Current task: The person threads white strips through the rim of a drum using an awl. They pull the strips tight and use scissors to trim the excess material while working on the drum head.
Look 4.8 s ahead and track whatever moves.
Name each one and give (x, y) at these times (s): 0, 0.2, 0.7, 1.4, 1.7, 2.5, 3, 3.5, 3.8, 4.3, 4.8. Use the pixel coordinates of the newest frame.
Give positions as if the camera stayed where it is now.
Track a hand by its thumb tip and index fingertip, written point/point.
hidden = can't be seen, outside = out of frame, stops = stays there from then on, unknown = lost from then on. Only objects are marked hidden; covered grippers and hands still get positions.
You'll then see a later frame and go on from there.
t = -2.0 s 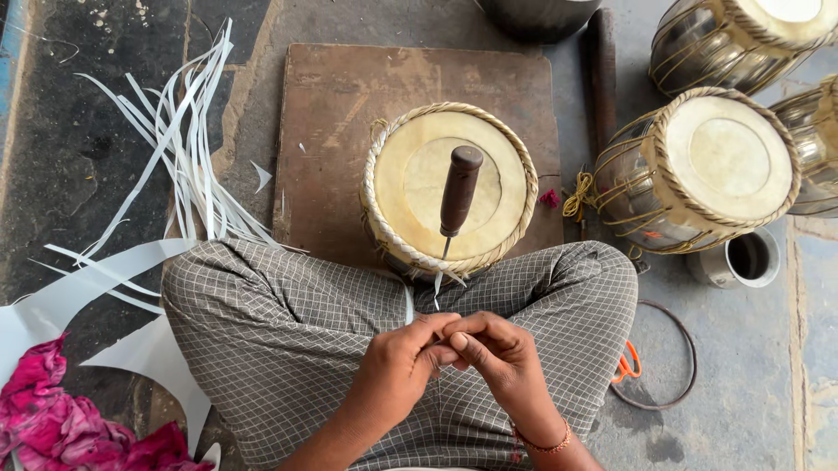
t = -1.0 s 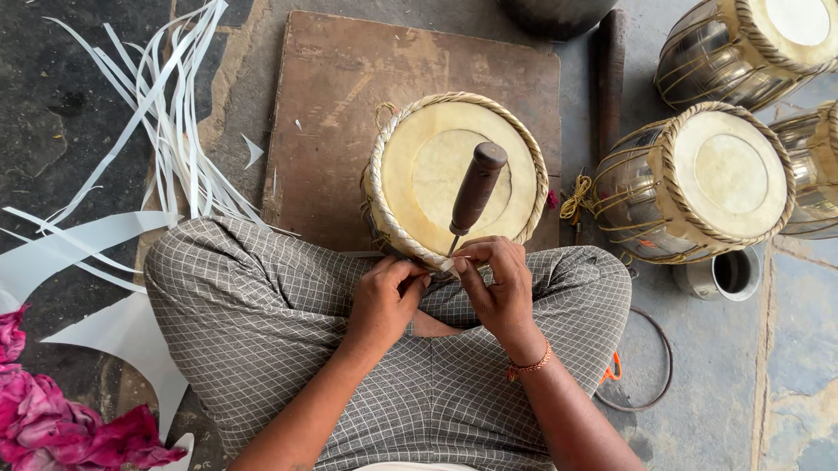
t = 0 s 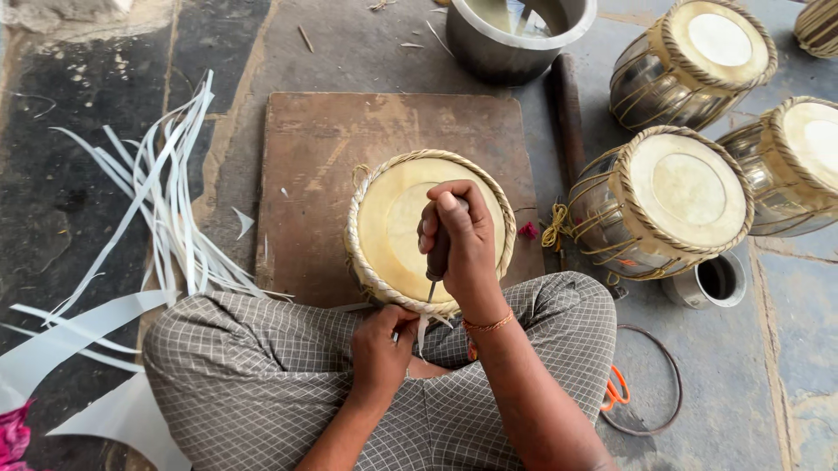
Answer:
wooden-handled awl: (441, 246) (445, 249) (440, 229) (452, 446) (468, 459) stops
white plastic strip: (354, 307) (366, 301) (397, 283) (447, 255) (452, 245) (536, 232) (530, 231) (511, 234) stops
left hand: (420, 319)/(412, 317) (415, 317)/(413, 304) (421, 312)/(446, 300) (428, 313)/(408, 292) (424, 324)/(401, 311) (426, 323)/(409, 311) (425, 326)/(407, 316) (422, 329)/(406, 317) (418, 326)/(408, 319) (422, 320)/(423, 323) (428, 309)/(427, 314)
right hand: (442, 199)/(432, 195) (456, 210)/(439, 203) (473, 190)/(434, 185) (453, 438)/(457, 410) (442, 297)/(459, 280) (492, 270)/(498, 245) (489, 260)/(476, 261) (470, 271)/(465, 261) (447, 281)/(446, 282) (452, 276)/(448, 278) (451, 263)/(447, 268)

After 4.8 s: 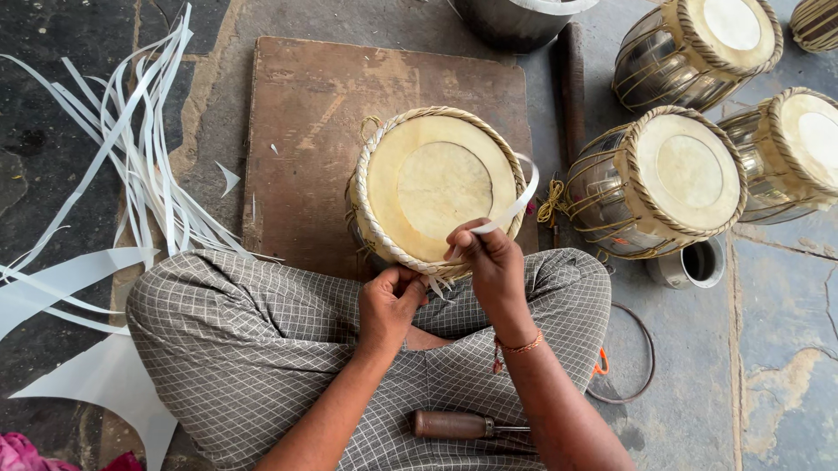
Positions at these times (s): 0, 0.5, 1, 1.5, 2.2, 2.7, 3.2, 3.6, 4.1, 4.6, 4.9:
wooden-handled awl: (460, 425) (460, 425) (443, 431) (438, 426) (457, 429) (441, 431) (572, 237) (528, 208) (453, 184) (486, 230) (497, 247)
white plastic strip: (515, 211) (506, 222) (494, 219) (479, 209) (477, 200) (482, 191) (480, 187) (484, 173) (486, 152) stops
left hand: (425, 279)/(424, 284) (407, 283)/(401, 276) (437, 270)/(426, 268) (427, 280)/(423, 278) (440, 261)/(433, 260) (443, 263)/(434, 260) (438, 265)/(431, 261) (445, 264)/(444, 245) (426, 254)/(430, 234) (324, 225)/(321, 213) (235, 262)/(250, 245)
right hand: (455, 233)/(450, 239) (452, 283)/(459, 269) (438, 455)/(434, 414) (434, 447)/(431, 411) (420, 308)/(426, 312) (445, 452)/(434, 412) (559, 242)/(580, 192) (553, 184)/(562, 166) (465, 161)/(452, 189) (536, 215)/(512, 204) (500, 261)/(513, 254)

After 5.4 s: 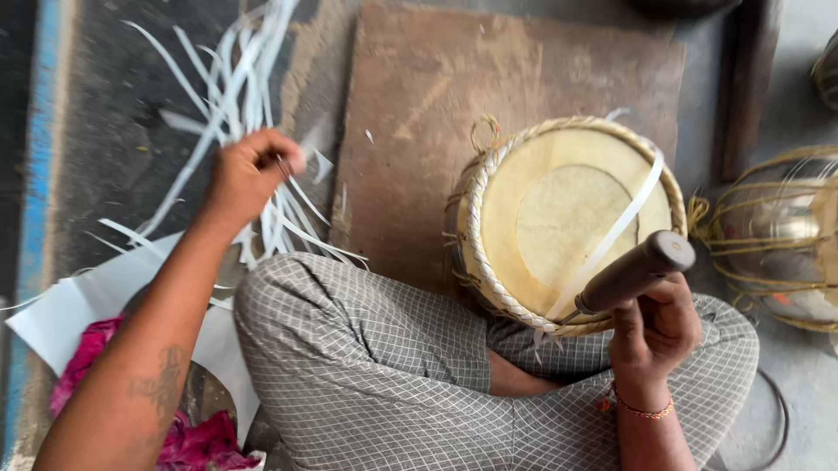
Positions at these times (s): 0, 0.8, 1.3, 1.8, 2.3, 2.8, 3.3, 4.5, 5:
wooden-handled awl: (626, 277) (629, 272) (629, 272) (629, 272) (629, 272) (629, 272) (629, 272) (633, 277) outside
white plastic strip: (291, 181) (422, 290) (484, 455) (511, 446) (548, 453) (551, 448) (547, 441) (544, 426) (574, 390)
left hand: (310, 161)/(303, 154) (247, 122)/(233, 132) (468, 278)/(474, 276) (497, 321)/(499, 319) (528, 309)/(526, 300) (525, 308)/(520, 310) (522, 312)/(517, 308) (526, 309)/(570, 314) (548, 355)/(561, 331)
right hand: (627, 290)/(634, 293) (556, 401)/(540, 405) outside/(603, 463) (517, 325)/(538, 332) (555, 319)/(570, 316) (624, 301)/(608, 303) (674, 279)/(652, 275) (674, 253)/(636, 209) outside

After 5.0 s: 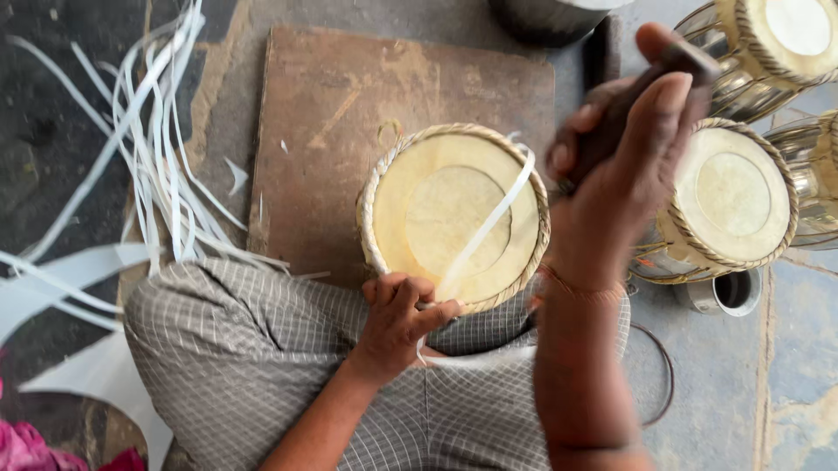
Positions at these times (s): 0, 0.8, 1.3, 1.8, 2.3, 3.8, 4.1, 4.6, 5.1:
wooden-handled awl: (618, 124) (453, 451) (453, 451) (453, 451) (453, 451) (453, 451) (453, 451) (461, 455) (589, 250)
white plastic strip: (478, 360) (444, 314) (582, 175) (556, 201) (563, 216) (505, 180) (503, 173) (472, 177) (472, 177)
left hand: (455, 332)/(462, 307) (445, 287)/(440, 255) (446, 286)/(443, 255) (449, 288)/(445, 255) (448, 290)/(444, 258) (431, 288)/(439, 262) (431, 288)/(439, 262) (433, 303)/(448, 270) (467, 315)/(473, 265)
right hand: (652, 123)/(608, 92) (469, 256)/(481, 251) (515, 228)/(505, 233) (504, 225)/(510, 220) (471, 242)/(474, 243) (474, 242)/(478, 242) (471, 247)/(485, 241) outside/(441, 440) (626, 232)/(663, 204)

